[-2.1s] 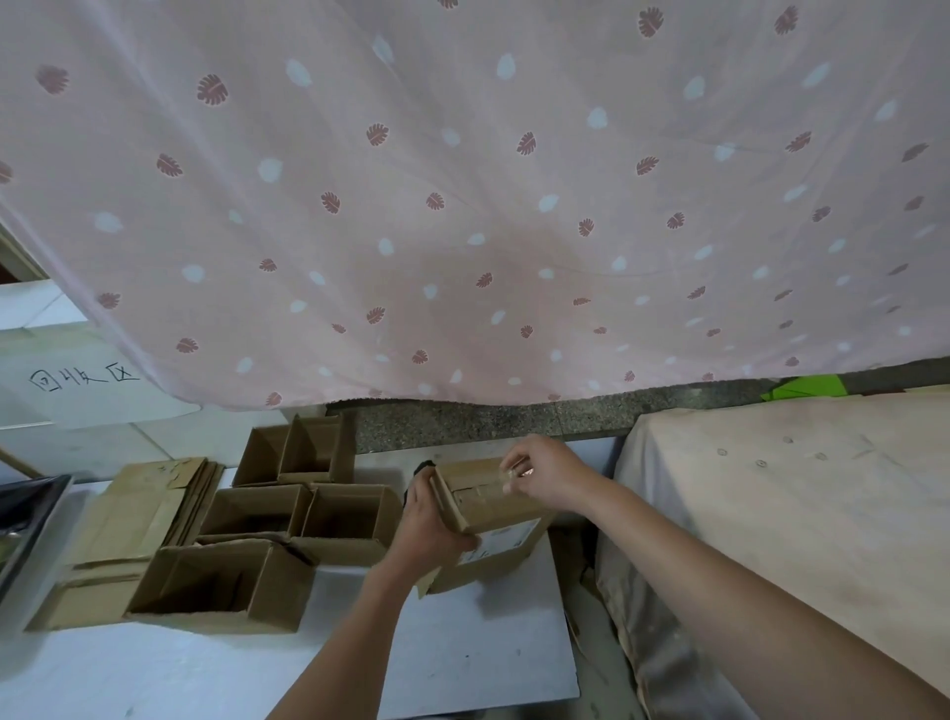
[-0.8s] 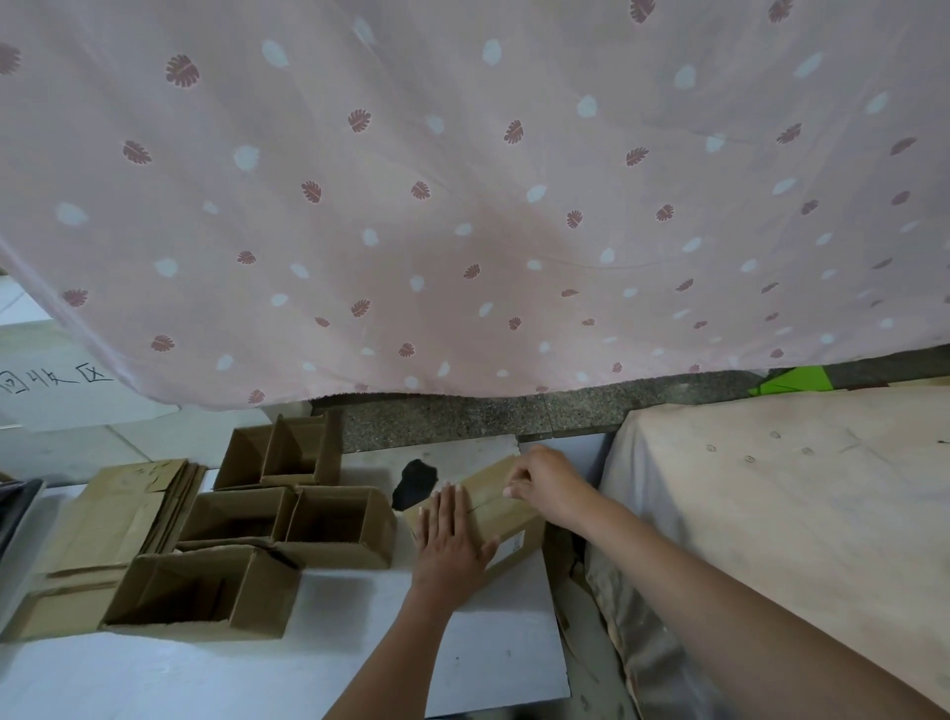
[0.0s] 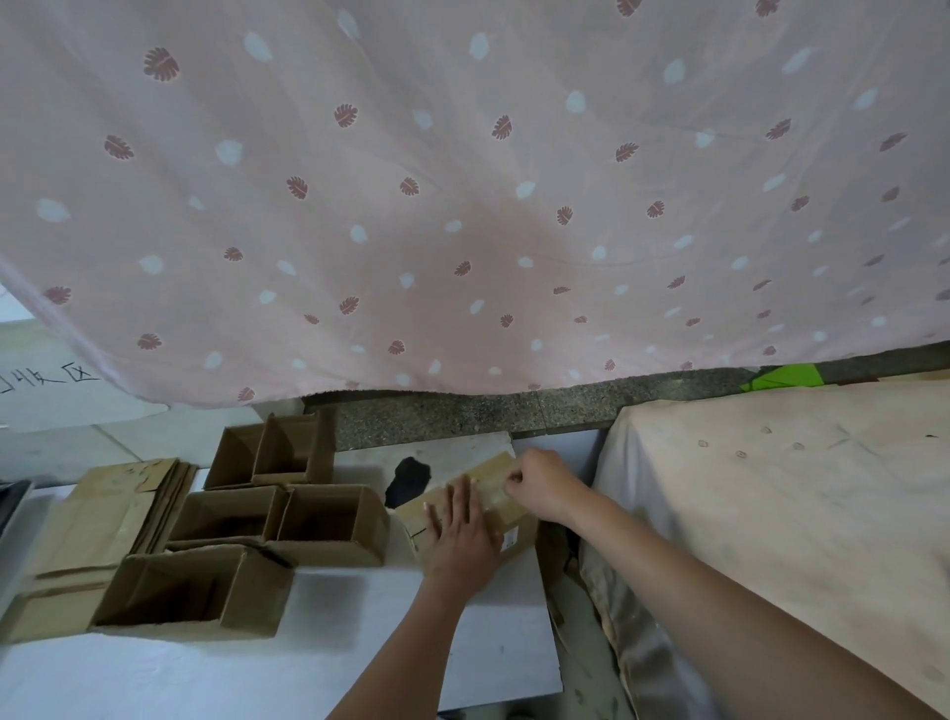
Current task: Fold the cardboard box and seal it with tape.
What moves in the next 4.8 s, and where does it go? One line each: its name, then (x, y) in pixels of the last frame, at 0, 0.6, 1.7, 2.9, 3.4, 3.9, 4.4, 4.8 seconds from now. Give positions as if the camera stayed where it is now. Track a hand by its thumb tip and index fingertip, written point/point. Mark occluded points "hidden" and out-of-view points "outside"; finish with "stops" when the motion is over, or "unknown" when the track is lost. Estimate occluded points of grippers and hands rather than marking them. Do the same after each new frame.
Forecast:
cardboard box with white shipping label: (468, 512) (462, 519) (443, 535) (438, 535) (466, 505) (478, 521) stops
strip of clear packing tape: (502, 484) (512, 476) (504, 489) (513, 487) (503, 465) (469, 482) (462, 500) (457, 504)
left hand: (494, 523)/(469, 479) (485, 531)/(462, 483) (491, 526)/(455, 479) (471, 553)/(447, 481) (479, 534)/(442, 450) (473, 564)/(422, 488) (458, 572)/(407, 498) (487, 519)/(431, 468)
right hand: (511, 480)/(525, 497) (517, 458)/(498, 429) (505, 476)/(489, 476) (521, 490)/(536, 486) (498, 468)/(505, 456) (473, 482)/(473, 459) (480, 492)/(477, 479) (466, 493)/(449, 491)

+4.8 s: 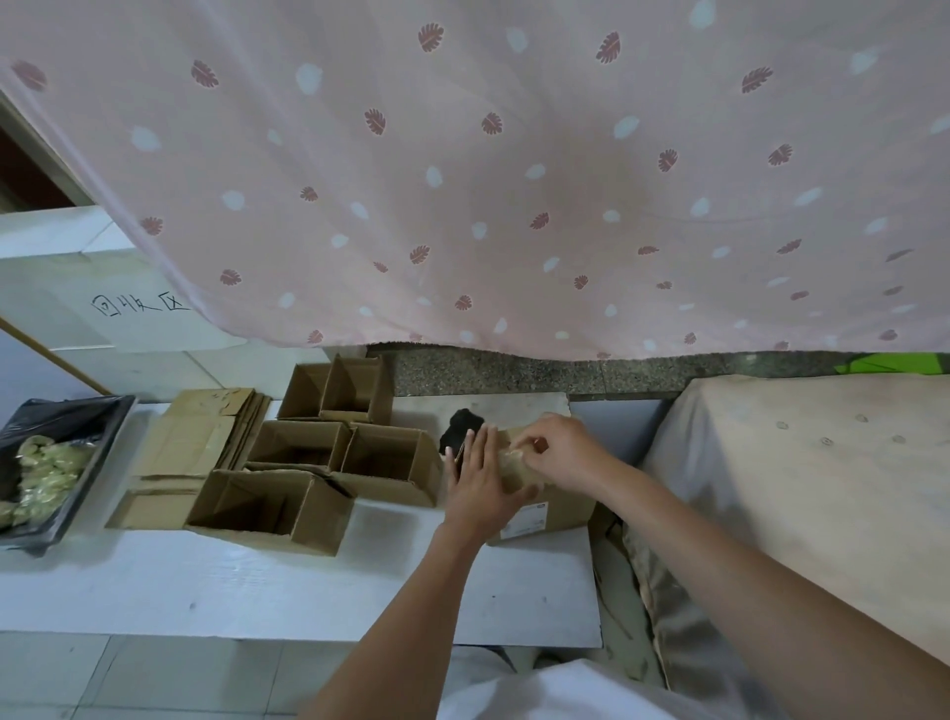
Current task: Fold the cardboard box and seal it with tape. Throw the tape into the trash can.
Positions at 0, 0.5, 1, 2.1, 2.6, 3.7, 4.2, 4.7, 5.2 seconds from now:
strip of clear packing tape: (514, 460) (519, 462) (537, 452) (564, 439) (542, 431) (135, 442) (88, 455) (32, 450) (33, 461)
left hand: (542, 478)/(489, 422) (538, 481)/(491, 425) (539, 479)/(493, 423) (541, 474)/(508, 425) (532, 471)/(505, 427) (85, 489)/(80, 482) (25, 497)/(17, 489) outside outside
right hand: (524, 450)/(506, 446) (520, 470)/(533, 442) (552, 456)/(545, 444) (547, 443)/(558, 439) (532, 441)/(539, 419) (120, 441)/(134, 440) (76, 457)/(90, 451) (21, 455)/(31, 439) (33, 469)/(36, 467)

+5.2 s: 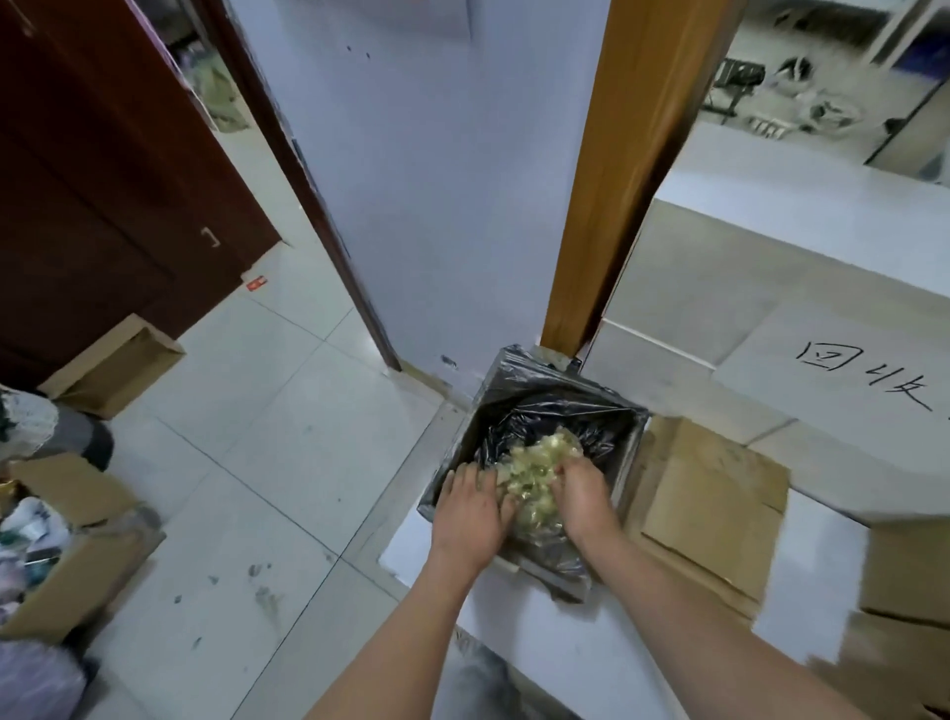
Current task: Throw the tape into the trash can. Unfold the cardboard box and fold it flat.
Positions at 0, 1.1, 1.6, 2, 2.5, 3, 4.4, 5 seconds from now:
left hand: (507, 490)/(491, 471) (719, 524)/(686, 477) outside outside outside outside outside outside
right hand: (561, 483)/(554, 476) (777, 554)/(799, 510) outside outside outside outside outside outside

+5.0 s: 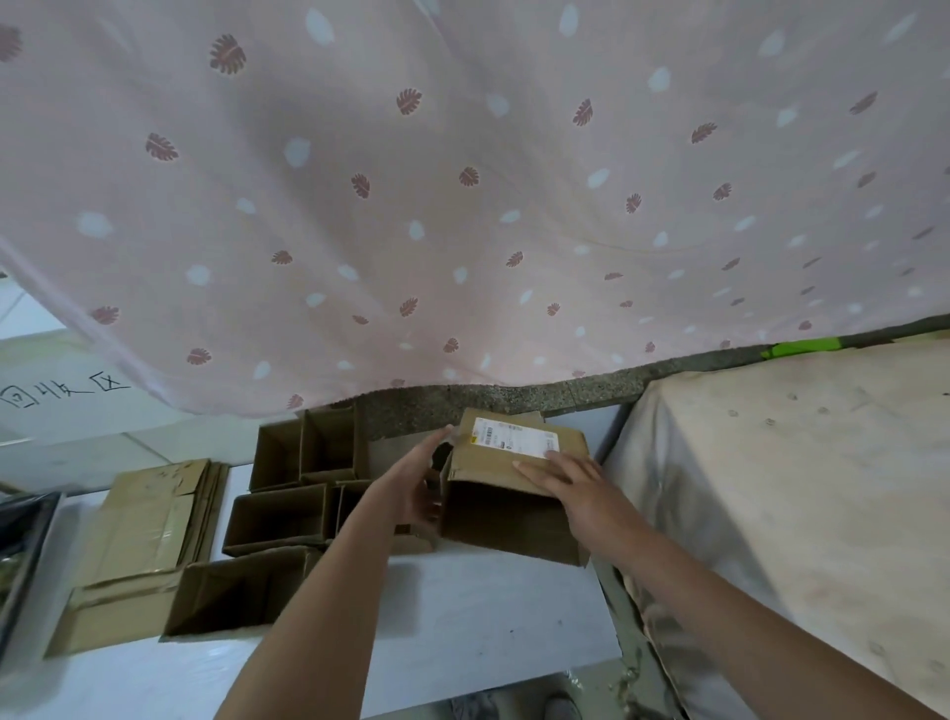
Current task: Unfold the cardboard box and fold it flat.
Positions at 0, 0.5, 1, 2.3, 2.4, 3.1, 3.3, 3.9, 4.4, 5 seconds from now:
cardboard box with white shipping label: (514, 484) (531, 475) (521, 468) (548, 476) (553, 459) (524, 516) (517, 528) (516, 523) (522, 532) (487, 516)
left hand: (460, 425)/(458, 475) (479, 516)/(473, 444) (498, 502)/(475, 471) (469, 481)/(460, 454) (467, 478)/(456, 467) (494, 544)/(467, 524) (475, 556)/(466, 534) (531, 584)/(504, 538) (499, 561)/(456, 553) (445, 558)/(411, 550)
right hand: (578, 499)/(515, 458) (617, 426)/(593, 458) (574, 482)/(557, 439) (623, 491)/(620, 491) (620, 487)/(618, 487) (578, 537)/(608, 548) (569, 559)/(587, 567) (525, 589)/(538, 530) (580, 547)/(587, 534) (539, 526)/(557, 522)

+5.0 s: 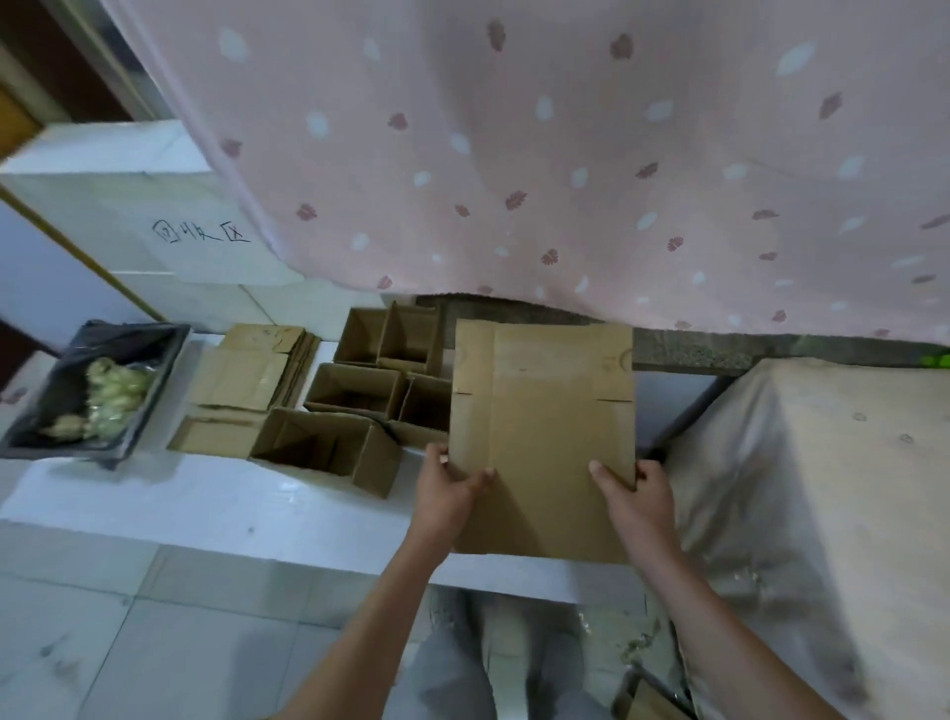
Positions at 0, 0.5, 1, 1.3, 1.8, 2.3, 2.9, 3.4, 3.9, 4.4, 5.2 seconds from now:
cardboard box with white shipping label: (542, 439) (280, 380) (147, 337) (123, 319) (44, 316) (15, 355) (36, 339) (6, 301) (16, 324) (125, 374) (201, 404)
stack of small flattened cardboard boxes: (252, 368) (252, 368) (252, 368) (252, 368) (252, 368) (252, 368) (263, 375) (265, 369) (246, 353) (226, 349) (224, 370)
left hand: (492, 463)/(461, 446) (283, 420)/(251, 414) (183, 389)/(164, 379) (146, 376)/(156, 373) (88, 357)/(115, 355) (115, 389)/(128, 392) (201, 386)/(209, 403) (213, 362)/(223, 383) (188, 341)/(202, 356) (169, 344)/(185, 358) (188, 373)/(190, 384)
right hand: (593, 461)/(613, 463) (381, 388)/(405, 387) (264, 349)/(289, 344) (227, 328)/(249, 318) (182, 310)/(176, 308) (131, 369)/(147, 363) (184, 363)/(175, 358) (168, 333)/(159, 332) (173, 349)/(164, 340) (198, 412)/(204, 404) (218, 440)/(226, 445)

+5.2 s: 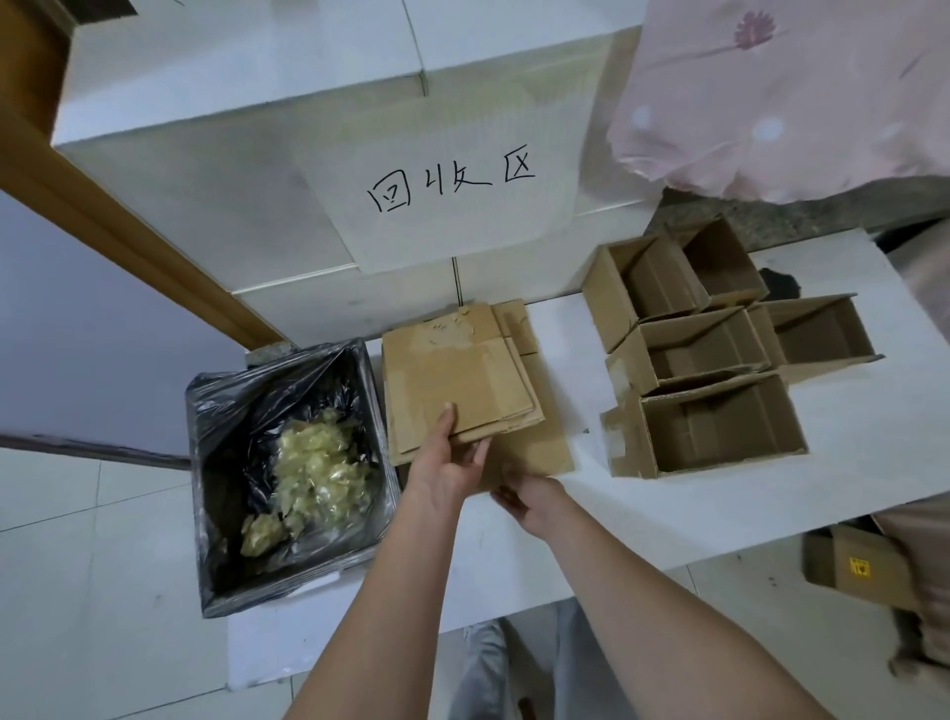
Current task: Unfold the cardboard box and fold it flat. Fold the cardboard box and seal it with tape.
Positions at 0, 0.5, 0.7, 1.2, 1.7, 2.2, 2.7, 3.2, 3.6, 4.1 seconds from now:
cardboard box with white shipping label: (534, 430) (534, 437) (503, 463) stops
left hand: (462, 398)/(468, 411) (469, 402)/(476, 413) (481, 403)/(489, 414) (479, 426)/(489, 430) (464, 405)/(452, 361) (460, 412)/(451, 368) (529, 383)/(499, 344) (669, 400)/(640, 357) (663, 417)/(624, 401) (689, 421)/(660, 435)
right hand: (496, 468)/(496, 471) (516, 469)/(503, 489) (538, 475)/(534, 491) (510, 419)/(516, 421) (501, 403)/(489, 362) (497, 409)/(485, 364) (571, 370)/(593, 321) (725, 402)/(747, 358) (799, 440)/(835, 407) (758, 425)/(772, 401)

